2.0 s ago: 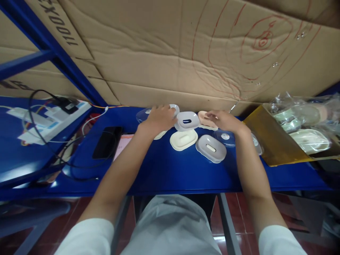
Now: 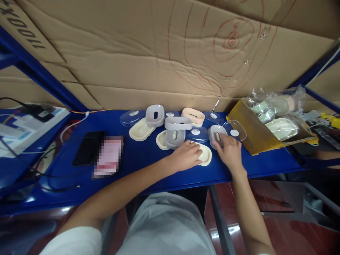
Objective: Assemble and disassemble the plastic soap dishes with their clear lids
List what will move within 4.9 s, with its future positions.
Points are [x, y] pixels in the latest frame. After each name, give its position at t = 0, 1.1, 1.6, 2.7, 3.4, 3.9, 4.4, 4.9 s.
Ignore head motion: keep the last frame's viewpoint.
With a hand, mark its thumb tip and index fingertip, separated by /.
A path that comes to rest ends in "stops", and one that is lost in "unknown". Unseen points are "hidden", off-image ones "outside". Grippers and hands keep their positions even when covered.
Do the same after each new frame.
gray oval soap tray: [175, 137] [175, 137] [170, 138] [168, 156] [166, 160] [167, 162] [168, 168] [154, 149]
gray scalloped soap tray: [217, 135] [217, 118] stops
cream soap dish base: [162, 140] [162, 140] [162, 140] [133, 177] [144, 176] hidden hidden hidden
cream soap dish base: [203, 154] [200, 157] [202, 156] [199, 155] [199, 155] [201, 154] [179, 156] [192, 159]
left hand: [201, 160]/[199, 154] [197, 161]/[198, 162] [175, 150]/[175, 144] [153, 172]/[150, 153] [157, 176]/[156, 168] [157, 177]/[157, 170] [160, 179]/[160, 160] [154, 168]/[155, 156]
right hand: [217, 142]/[220, 135] [208, 158]/[203, 151] [217, 156]/[210, 150] [180, 171]/[173, 166] [177, 173]/[170, 169] [204, 166]/[201, 156] [187, 169]/[182, 165] [205, 161]/[202, 155]

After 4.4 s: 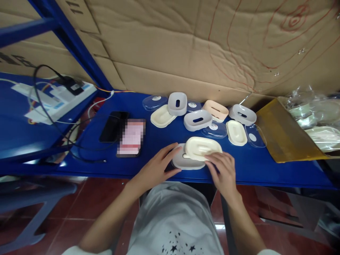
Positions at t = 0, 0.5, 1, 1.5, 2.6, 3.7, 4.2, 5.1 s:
gray oval soap tray: [198, 120] [198, 120] [198, 120] [198, 120] [198, 120] [198, 120] [198, 120] [198, 149]
gray oval soap tray: [186, 158] [174, 137] [174, 137] [174, 137] [182, 142] [183, 142] [180, 138] [172, 131]
cream soap dish base: [202, 149] [213, 154] [205, 152] [210, 161] [210, 161] [210, 161] [210, 161] [196, 160]
clear lid with sticker: [215, 130] [215, 130] [215, 130] hidden [213, 133] [184, 140] [181, 136] [172, 129]
left hand: [178, 168]/[182, 149] [175, 156]/[179, 145] [196, 174]/[202, 163] [191, 173]/[199, 164] [173, 154]/[175, 143] [181, 152]/[184, 137] [177, 147]/[181, 133] [187, 163]/[192, 148]
right hand: [208, 163]/[204, 158] [228, 159]/[224, 152] [225, 142]/[221, 130] [205, 131]/[201, 121] [216, 138]/[215, 127] [190, 153]/[184, 134] [199, 142]/[192, 130] [209, 161]/[204, 156]

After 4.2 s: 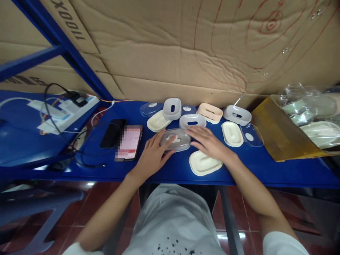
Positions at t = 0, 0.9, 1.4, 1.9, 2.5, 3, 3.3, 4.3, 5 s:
gray oval soap tray: [192, 123] [192, 150] [191, 153] [193, 158] [193, 159] [193, 158] [195, 157] [182, 155] [163, 152]
gray oval soap tray: [175, 141] [160, 131] stops
cream soap dish base: [205, 163] [190, 162] hidden hidden hidden hidden hidden hidden hidden
cream scalloped soap dish base: [232, 134] [232, 134] [232, 134] [232, 134] [232, 134] [232, 134] [232, 134] [232, 134] [208, 147]
clear lid with sticker: [175, 139] [159, 129] stops
clear lid with sticker: [251, 135] [251, 135] [249, 134] [248, 150] [196, 152] [193, 155] [195, 155] [182, 152] [164, 149]
left hand: [172, 150]/[175, 136] [182, 165]/[185, 150] [182, 166]/[184, 155] [184, 171]/[187, 153] [183, 169]/[187, 155] [183, 168]/[184, 156] [183, 168]/[186, 155] [181, 167]/[185, 160] [189, 176]/[200, 172]
right hand: [193, 143]/[185, 132] [202, 162]/[198, 157] [238, 143]/[234, 134] [271, 156]/[262, 151] [208, 159]/[205, 144] [200, 170]/[197, 154] [202, 170]/[201, 156] [189, 168]/[185, 150] [231, 152]/[219, 149]

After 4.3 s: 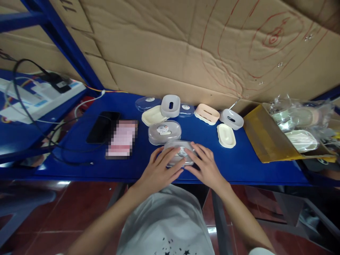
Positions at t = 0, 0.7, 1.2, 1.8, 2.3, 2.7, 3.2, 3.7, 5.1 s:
gray scalloped soap tray: [171, 106] [171, 106] [171, 106] [171, 106] [171, 106] [171, 106] [171, 106] [171, 106] [184, 111]
gray oval soap tray: [179, 154] [160, 150] stops
gray scalloped soap tray: [232, 119] [232, 119] [226, 133] [199, 158] [198, 158] [197, 158] [195, 161] [230, 144] [246, 139]
cream scalloped soap dish base: [226, 135] [205, 147] [202, 155] hidden hidden hidden hidden hidden hidden
clear lid with sticker: [180, 152] [161, 147] stops
clear lid with sticker: hidden hidden [230, 118] [230, 118] [227, 125] [210, 155] [196, 158] [230, 142] [247, 137]
left hand: [179, 166]/[184, 159] [187, 176]/[198, 172] [195, 171]/[206, 163] [188, 172]/[192, 163] [187, 173]/[192, 162] [186, 171]/[190, 154] [186, 171]/[191, 156] [184, 175]/[192, 167] [187, 176]/[189, 169]
right hand: [187, 167]/[185, 149] [227, 153]/[216, 149] [228, 144]/[227, 139] [205, 176]/[197, 169] [222, 128]/[228, 124] [212, 169]/[210, 152] [199, 174]/[194, 158] [230, 152]/[233, 137] [183, 122]/[180, 116]

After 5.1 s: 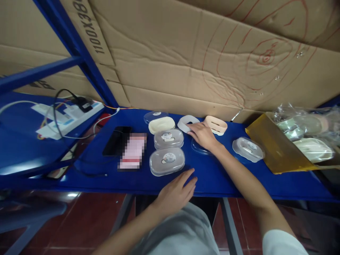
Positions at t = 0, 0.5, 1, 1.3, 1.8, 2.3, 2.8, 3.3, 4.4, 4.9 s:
gray scalloped soap tray: [189, 124] [204, 168] [203, 173] [203, 171] [203, 174] [209, 173] [206, 177] [204, 176] [207, 167] [225, 132]
peach soap tray: [216, 125] [216, 125] [219, 123] [226, 124] [230, 128] stops
cream scalloped soap dish base: [215, 132] [215, 132] [215, 132] [215, 132] [220, 135] [204, 190] hidden hidden hidden hidden
clear lid with sticker: [201, 146] [201, 146] [201, 146] [201, 146] [201, 146] [201, 146] [201, 146] [204, 144] [207, 165] [226, 130]
left hand: [194, 189]/[197, 181] [197, 190]/[198, 175] [198, 190]/[195, 178] [195, 187]/[196, 177] [196, 190]/[195, 180] [199, 189]/[199, 180] [202, 196]/[199, 185] [194, 191]/[197, 184] [192, 190]/[197, 171] [175, 174]/[178, 162]
right hand: [188, 134]/[185, 128] [204, 189]/[196, 179] [223, 128]/[223, 126] [225, 130]/[224, 125] [225, 147]/[222, 143] [221, 189]/[221, 181] [219, 189]/[214, 178] [209, 157]/[208, 146] [216, 181]/[211, 167] [181, 127]/[176, 118]

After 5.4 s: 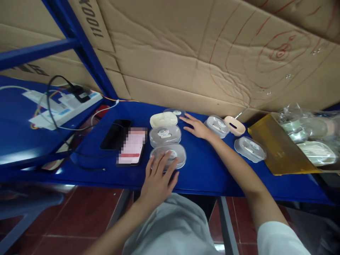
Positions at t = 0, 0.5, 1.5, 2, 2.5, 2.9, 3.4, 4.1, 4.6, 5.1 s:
peach soap tray: [234, 126] [234, 126] [237, 124] [216, 156] [205, 168] [203, 174] [212, 169] [209, 168] [207, 172] [206, 172]
cream soap dish base: [163, 120] [162, 119] [192, 133] [192, 133] [192, 133] [192, 138] [213, 183] hidden hidden hidden
clear lid with sticker: [175, 115] [184, 114] [213, 139] [213, 139] [213, 139] [213, 139] [213, 139] [213, 139] [227, 156] [208, 170]
left hand: [174, 171]/[178, 160] [174, 171]/[179, 160] [176, 170]/[179, 160] [191, 192]/[203, 184] [195, 190]/[199, 182] [193, 187]/[198, 181] [203, 183]/[209, 181] [201, 180]/[205, 179] [193, 186]/[197, 181] [193, 184]/[196, 177]
right hand: [183, 128]/[179, 117] [173, 126]/[165, 120] [238, 130]/[237, 130] [226, 171]/[220, 165] [201, 143]/[200, 131] [195, 148]/[191, 136] [225, 164]/[217, 154] [221, 177]/[219, 160] [229, 169]/[230, 158] [215, 185]/[209, 175]

